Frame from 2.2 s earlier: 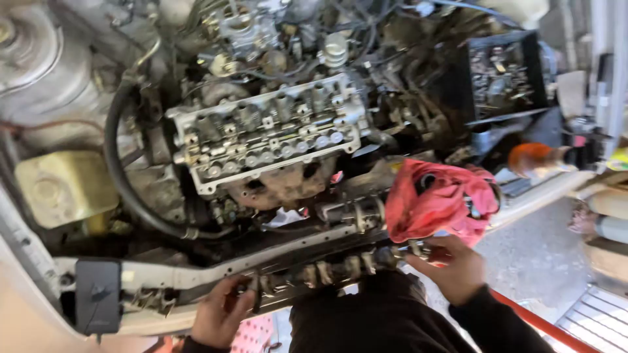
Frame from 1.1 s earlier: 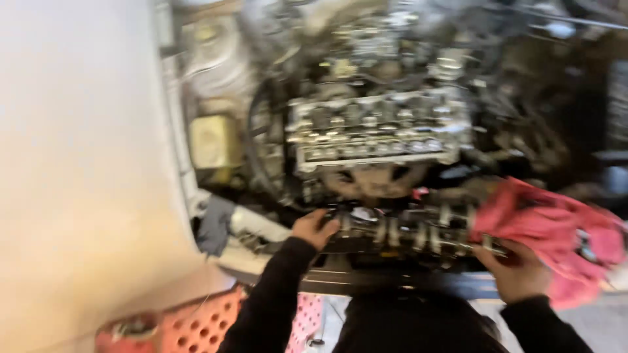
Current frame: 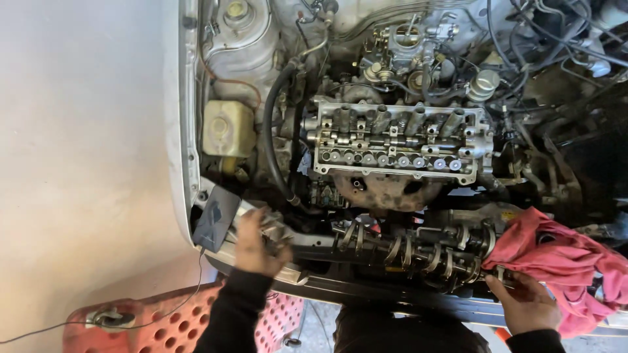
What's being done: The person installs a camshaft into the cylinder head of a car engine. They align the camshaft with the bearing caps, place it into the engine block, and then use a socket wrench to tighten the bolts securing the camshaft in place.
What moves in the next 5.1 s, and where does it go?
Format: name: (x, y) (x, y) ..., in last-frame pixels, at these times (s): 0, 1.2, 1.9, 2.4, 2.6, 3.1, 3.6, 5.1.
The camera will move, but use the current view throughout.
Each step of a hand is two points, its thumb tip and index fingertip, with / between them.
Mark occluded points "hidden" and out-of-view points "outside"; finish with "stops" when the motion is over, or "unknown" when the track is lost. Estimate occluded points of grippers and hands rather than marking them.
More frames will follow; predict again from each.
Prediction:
rocker arm shaft assembly: (417, 255) (404, 264) stops
metal camshaft bearing cap: (275, 230) (393, 127) (449, 153) (445, 143) (436, 143) (398, 143) stops
left hand: (284, 242)/(263, 209) (387, 133)/(383, 122) (440, 183)/(448, 117) (435, 169)/(451, 104) (424, 164)/(441, 108) (392, 162)/(399, 122) stops
right hand: (493, 280)/(506, 277) (482, 289)/(503, 284) (477, 295)/(496, 288) (480, 291)/(500, 284) (479, 291)/(497, 283) (482, 289)/(500, 284) stops

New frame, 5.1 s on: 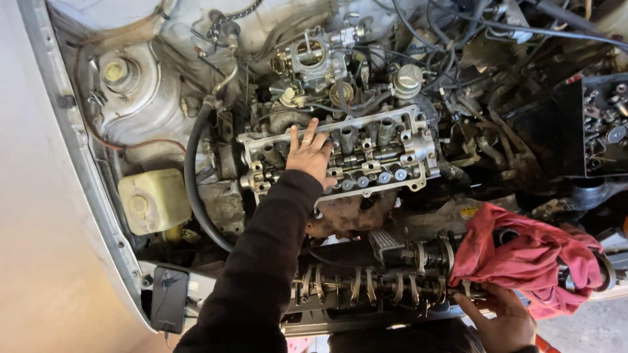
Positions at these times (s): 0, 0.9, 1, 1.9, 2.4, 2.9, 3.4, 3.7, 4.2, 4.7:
rocker arm shaft assembly: (381, 286) (333, 278) (334, 277) (392, 283) stops
left hand: (334, 182)/(328, 144) (501, 280)/(508, 238) (505, 265)/(502, 256) (373, 171)/(367, 124) (372, 169)/(367, 125) (375, 169)/(367, 124) (373, 170)/(367, 126) (373, 170)/(369, 126) (412, 162)/(410, 118) (405, 156)/(412, 122)

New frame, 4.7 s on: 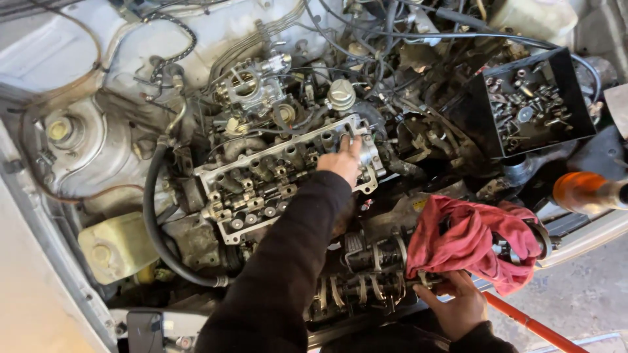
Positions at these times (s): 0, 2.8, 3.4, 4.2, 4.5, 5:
rocker arm shaft assembly: (361, 289) hidden (389, 270) (303, 286) (286, 288) hidden
red shop rag: (471, 238) (471, 238) (471, 238) (480, 245) (488, 249) (504, 240)
left hand: (356, 167)/(355, 134) (228, 223)/(217, 189) (324, 290)/(310, 249) (449, 264)/(443, 263) (451, 269)/(445, 267) outside

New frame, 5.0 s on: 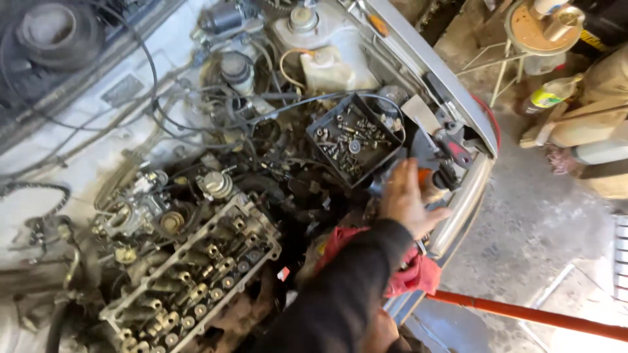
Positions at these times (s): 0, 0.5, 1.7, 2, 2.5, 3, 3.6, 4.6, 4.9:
orange spray bottle with black nozzle: (434, 182) (409, 195) (251, 289) (254, 286) (258, 289) (255, 279) (259, 280) (248, 267) (250, 265)
left hand: (449, 214)/(415, 159) (417, 220)/(389, 180) (249, 297)/(237, 284) (250, 295)/(239, 281) (251, 297)/(238, 282) (253, 288)/(243, 273) (256, 287)/(247, 279) (244, 271)/(233, 263) (246, 271)/(234, 261)

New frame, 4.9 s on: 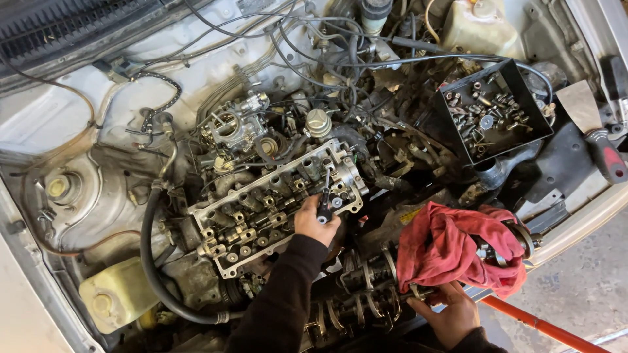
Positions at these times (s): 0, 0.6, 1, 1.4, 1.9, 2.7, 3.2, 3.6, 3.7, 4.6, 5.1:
orange spray bottle with black nozzle: (324, 211) (324, 210) (298, 233) (294, 230) (289, 234) (299, 246) (294, 248) (290, 251) (285, 255) (265, 250) (271, 262)
left hand: (332, 214)/(324, 201) (333, 213)/(324, 201) (308, 234)/(298, 220) (303, 232)/(294, 217) (298, 235)/(290, 225) (309, 252)/(300, 240) (304, 253)/(296, 242) (301, 256)/(291, 245) (295, 258)/(283, 244) (277, 246)/(265, 240) (281, 260)/(273, 252)

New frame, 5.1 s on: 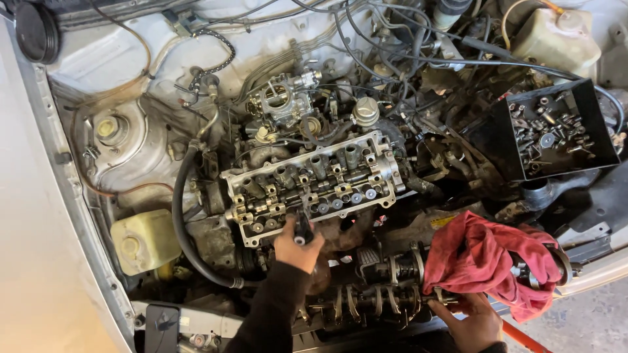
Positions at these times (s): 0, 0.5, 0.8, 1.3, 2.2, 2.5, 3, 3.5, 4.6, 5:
orange spray bottle with black nozzle: (305, 235) (309, 241) (307, 242) (292, 245) (284, 244) (277, 225) (276, 224) (279, 225) (242, 246) (242, 246)
left hand: (316, 235)/(308, 226) (322, 240)/(310, 230) (318, 238)/(308, 234) (306, 237)/(294, 235) (297, 236)/(289, 236) (290, 218)/(284, 219) (290, 217)/(283, 219) (293, 219)/(285, 221) (250, 238)/(243, 234) (248, 238)/(242, 234)

